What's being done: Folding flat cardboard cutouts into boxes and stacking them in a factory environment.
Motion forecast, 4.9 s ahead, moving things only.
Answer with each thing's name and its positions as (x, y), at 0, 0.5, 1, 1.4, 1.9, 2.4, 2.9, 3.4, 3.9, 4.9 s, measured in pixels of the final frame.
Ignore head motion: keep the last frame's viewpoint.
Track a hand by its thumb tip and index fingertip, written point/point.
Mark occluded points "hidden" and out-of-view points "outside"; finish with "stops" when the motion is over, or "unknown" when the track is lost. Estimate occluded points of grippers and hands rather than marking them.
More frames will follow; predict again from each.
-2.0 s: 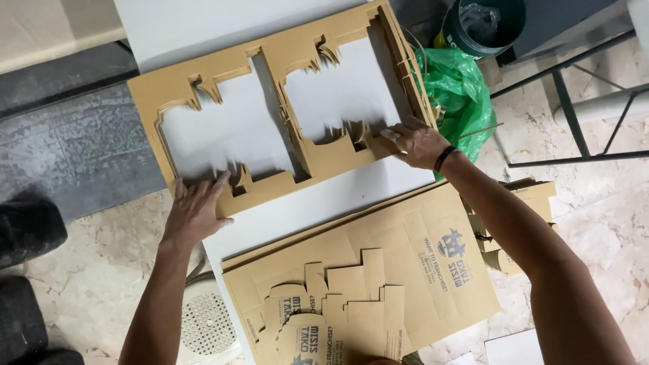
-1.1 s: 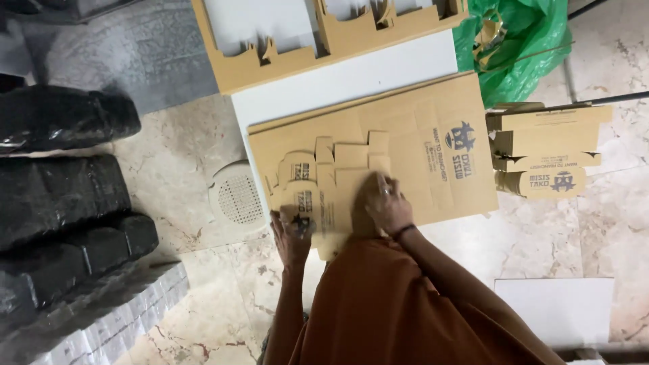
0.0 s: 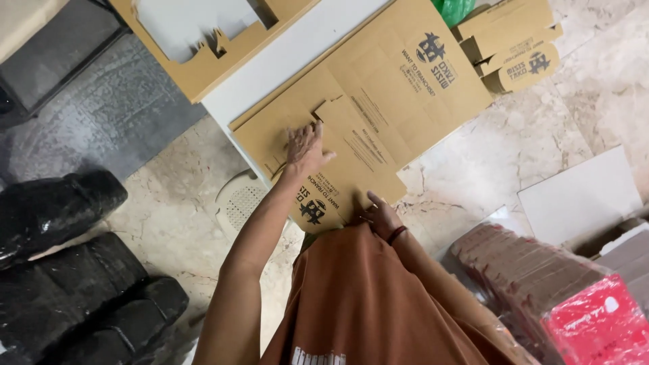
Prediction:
bunch of flat printed box cutouts: (345, 172) (339, 168) (335, 155) (329, 152) (443, 116) (562, 79) (518, 43) (520, 33) stops
bunch of large printed cardboard sheets: (375, 101) (375, 101) (375, 101) (375, 101) (375, 101) (375, 101) (375, 101) (375, 101) (365, 117) (370, 129)
left hand: (333, 153)/(318, 120) (313, 148)/(297, 137) (289, 156)/(260, 126) (293, 148)/(270, 129) (395, 139)/(374, 114) (510, 101)/(501, 90) (501, 60)/(486, 54) (481, 106)/(472, 98) (302, 222)/(299, 216) (273, 140)/(266, 131)
right hand: (372, 190)/(366, 204) (373, 184)/(377, 193) (380, 167)/(398, 142) (378, 160)/(387, 147) (496, 122)/(495, 118) (614, 61)/(610, 51) (561, 24)/(555, 18) (500, 65)/(506, 59) (470, 89)/(466, 90) (470, 97)/(485, 90)

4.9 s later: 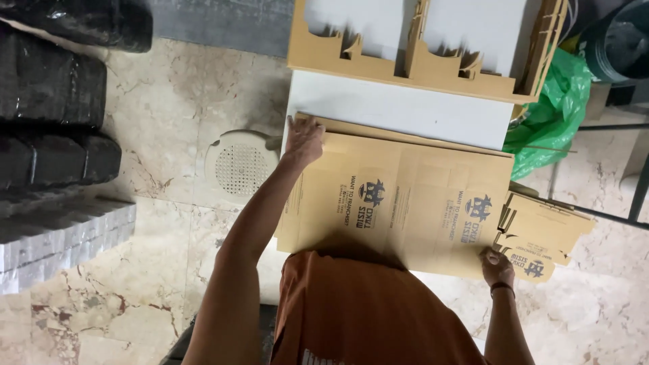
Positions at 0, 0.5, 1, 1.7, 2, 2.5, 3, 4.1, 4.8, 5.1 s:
bunch of large printed cardboard sheets: (393, 201) (394, 196) (393, 194) (393, 194) (391, 196) (391, 198) (385, 196) (379, 197) (384, 204) (392, 220)
left hand: (322, 143)/(322, 130) (327, 134)/(327, 126) (316, 140)/(317, 137) (321, 147)/(328, 133) (327, 152)/(329, 135) (330, 148)/(331, 141) (294, 121)/(311, 139) (273, 212)/(269, 192) (279, 237)/(261, 222) (281, 236)/(279, 225)
right hand: (479, 248)/(491, 251) (475, 252)/(486, 250) (439, 156)/(444, 141) (431, 160)/(439, 150) (430, 163)/(440, 156) (433, 166)/(445, 155) (446, 175)/(451, 171) (424, 158)/(439, 134) (427, 280)/(414, 272) (411, 290)/(376, 277)

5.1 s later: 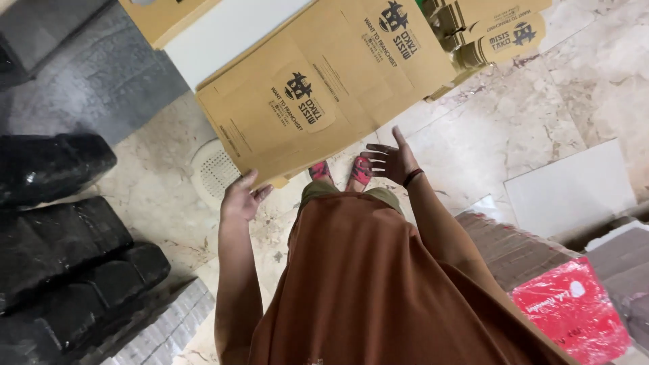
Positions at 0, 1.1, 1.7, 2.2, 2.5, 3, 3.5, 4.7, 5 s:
left hand: (254, 171)/(252, 169) (258, 183)/(245, 179) (255, 172)/(240, 171) (421, 42)/(372, 28) (407, 76)/(371, 49) (391, 81)/(366, 37) (387, 68)/(390, 17) (389, 64)/(399, 39) (391, 63)/(400, 33)
right hand: (397, 126)/(368, 147) (414, 106)/(423, 110) (471, 75)/(444, 89) (423, 74)/(433, 89) (408, 90)/(424, 101) (422, 81)/(429, 87) (411, 33)/(419, 55) (367, 1)/(388, 16) outside/(389, 6)

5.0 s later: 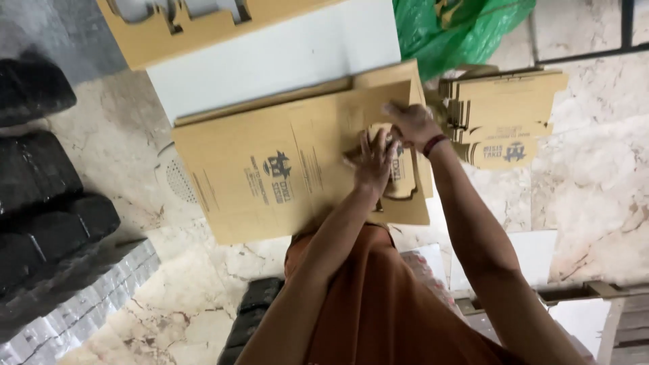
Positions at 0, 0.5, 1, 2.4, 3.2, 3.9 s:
bunch of large printed cardboard sheets: (302, 164) (308, 161) (310, 166) (316, 175) (324, 171) (333, 171)
left hand: (376, 169)/(395, 144) (366, 160)/(389, 140) (288, 156)/(292, 120) (333, 202)/(365, 180) (375, 200)/(385, 158) (367, 200)/(390, 160)
right hand: (386, 106)/(390, 126) (413, 185)/(426, 184) (324, 231)/(320, 221) (337, 220)/(337, 238) (370, 208)/(364, 211) (372, 215)/(364, 218)

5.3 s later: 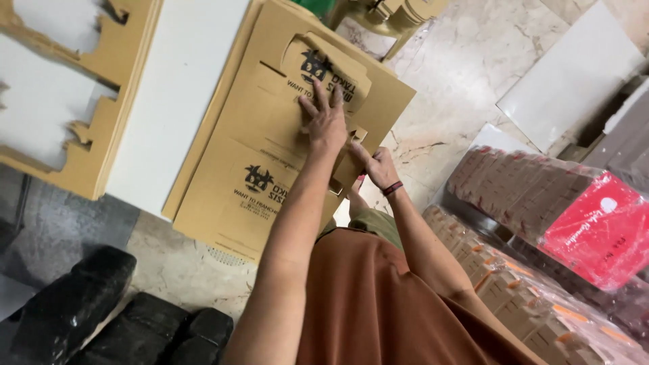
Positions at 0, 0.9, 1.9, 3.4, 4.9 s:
bunch of large printed cardboard sheets: (292, 137) (286, 166) (295, 150) (267, 178) (273, 158)
flat printed box cutout: hidden hidden hidden (285, 211) (523, 159)
left hand: (339, 126)/(335, 88) (302, 161)/(287, 109) (221, 176)/(198, 153) (219, 303)/(217, 277) (467, 156)/(465, 148)
right hand: (354, 148)/(354, 164) (317, 206)/(333, 233) (301, 223)/(306, 222) (289, 260)/(298, 251) outside

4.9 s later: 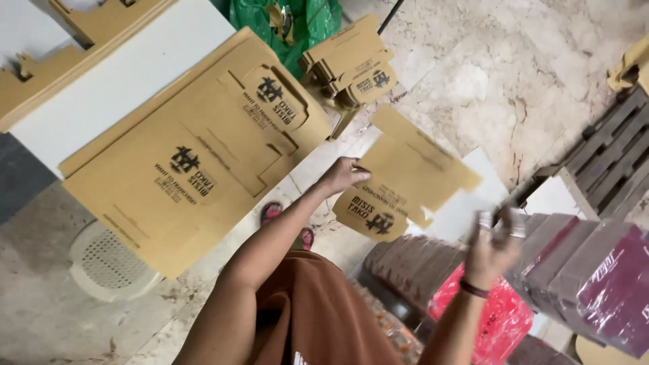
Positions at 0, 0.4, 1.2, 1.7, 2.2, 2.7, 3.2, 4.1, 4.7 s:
bunch of large printed cardboard sheets: (203, 157) (203, 157) (203, 157) (203, 157) (203, 157) (216, 156) (210, 162) (183, 165) (203, 170)
flat printed box cutout: (404, 177) (399, 84) (346, 59) (359, 71) (359, 71) (359, 71) hidden hidden hidden
left hand: (369, 177)/(368, 173) (377, 94)/(370, 92) (330, 81)/(321, 82) (357, 153)/(352, 141) (148, 290)/(152, 283) (172, 281)/(174, 280) (163, 285)/(163, 276) (114, 262)/(132, 258) (131, 258)/(132, 240)
right hand: (484, 211)/(511, 207) (423, 124)/(422, 117) (382, 78)/(390, 75) (407, 123)/(404, 133) (286, 216)/(285, 219) (234, 206)/(233, 217) (181, 258)/(182, 260) (167, 267)/(158, 274) (166, 274)/(174, 274)

